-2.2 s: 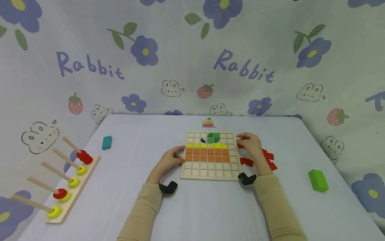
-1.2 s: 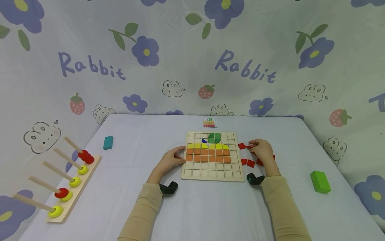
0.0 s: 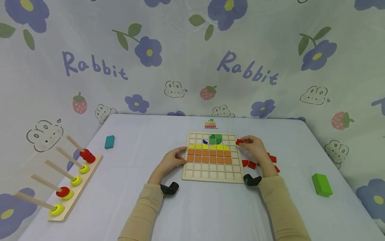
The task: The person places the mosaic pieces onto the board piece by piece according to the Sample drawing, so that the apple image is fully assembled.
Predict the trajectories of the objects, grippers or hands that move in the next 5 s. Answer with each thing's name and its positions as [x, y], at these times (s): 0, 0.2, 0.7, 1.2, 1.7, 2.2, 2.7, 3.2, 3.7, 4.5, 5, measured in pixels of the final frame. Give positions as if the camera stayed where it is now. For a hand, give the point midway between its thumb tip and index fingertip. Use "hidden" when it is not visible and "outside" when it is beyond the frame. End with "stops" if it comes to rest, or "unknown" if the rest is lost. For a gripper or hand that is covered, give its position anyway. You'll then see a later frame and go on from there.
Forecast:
red square mosaic tile: [239, 142] [225, 143] [191, 162] [189, 165] stops
red square mosaic tile: hidden [260, 149] [260, 149] [260, 149] [260, 149] [260, 149] [261, 149] [248, 145] [214, 155] [198, 165] [197, 166]
right hand: [236, 143] [222, 143] [188, 161] [186, 166] [215, 152] [257, 147] [259, 150] [246, 145] [212, 154] [195, 165] [195, 167]

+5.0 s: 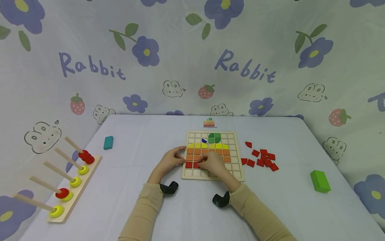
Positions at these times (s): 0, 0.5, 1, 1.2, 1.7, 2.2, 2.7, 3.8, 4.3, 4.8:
red square mosaic tile: [263, 152] [263, 152] [263, 152] [263, 152] [263, 152] [263, 150] [241, 145] [205, 165] stops
right hand: [194, 166] [205, 153] [255, 143] [265, 149] [263, 153] [262, 149] [242, 144] [203, 166] [232, 151] [270, 154]

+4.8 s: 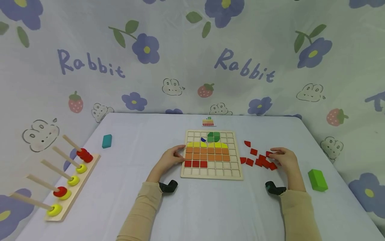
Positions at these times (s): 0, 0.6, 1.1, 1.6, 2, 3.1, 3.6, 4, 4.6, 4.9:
red square mosaic tile: [269, 154] [270, 154] [254, 146] [223, 156] [211, 164] stops
red square mosaic tile: [254, 152] [254, 152] [254, 152] [254, 152] [254, 152] [254, 152] [253, 152] [245, 149] [223, 157] [219, 163]
right hand: [268, 153] [270, 156] [253, 146] [221, 155] [210, 164] [252, 151] [252, 155] [244, 149] [221, 156] [218, 162]

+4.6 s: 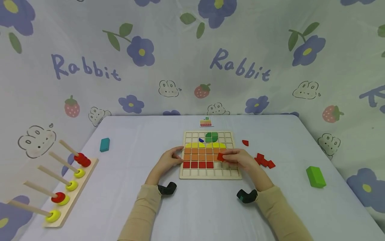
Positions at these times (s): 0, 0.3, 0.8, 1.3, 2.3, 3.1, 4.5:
red square mosaic tile: [221, 157] [218, 163] stops
red square mosaic tile: [271, 165] [271, 165] [271, 165] [271, 164] [271, 163] [235, 155] [226, 165]
right hand: [219, 156] [216, 162] [216, 165] [239, 151] [269, 164] [233, 156] [246, 155]

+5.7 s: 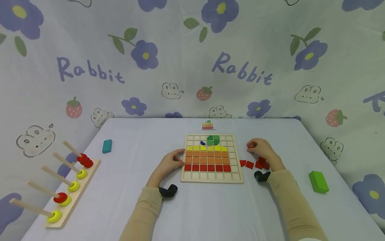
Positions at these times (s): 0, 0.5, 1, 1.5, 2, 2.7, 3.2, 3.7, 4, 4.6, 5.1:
red quarter-circle mosaic tile: [250, 145] [247, 149] [198, 164] [188, 172] stops
red square mosaic tile: [266, 165] [266, 165] [266, 165] [266, 165] [266, 165] [266, 165] [266, 165] [266, 163] [251, 157] [207, 170] [197, 172]
right hand: [245, 149] [241, 148] [193, 164] [182, 174] [184, 175] [214, 154] [254, 159] [263, 165] [249, 158] [202, 170] [193, 174]

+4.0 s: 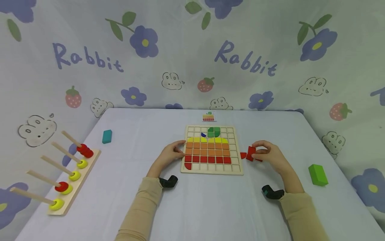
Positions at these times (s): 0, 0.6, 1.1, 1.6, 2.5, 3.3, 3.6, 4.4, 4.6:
red square mosaic tile: [252, 151] [207, 162] [196, 165] stops
red square mosaic tile: [262, 153] [262, 153] [262, 153] [262, 153] [262, 153] [263, 152] [258, 148] [212, 159] [205, 166]
right hand: [250, 152] [202, 163] [193, 167] [194, 166] [260, 157] [261, 153] [256, 148] [209, 159] [203, 164]

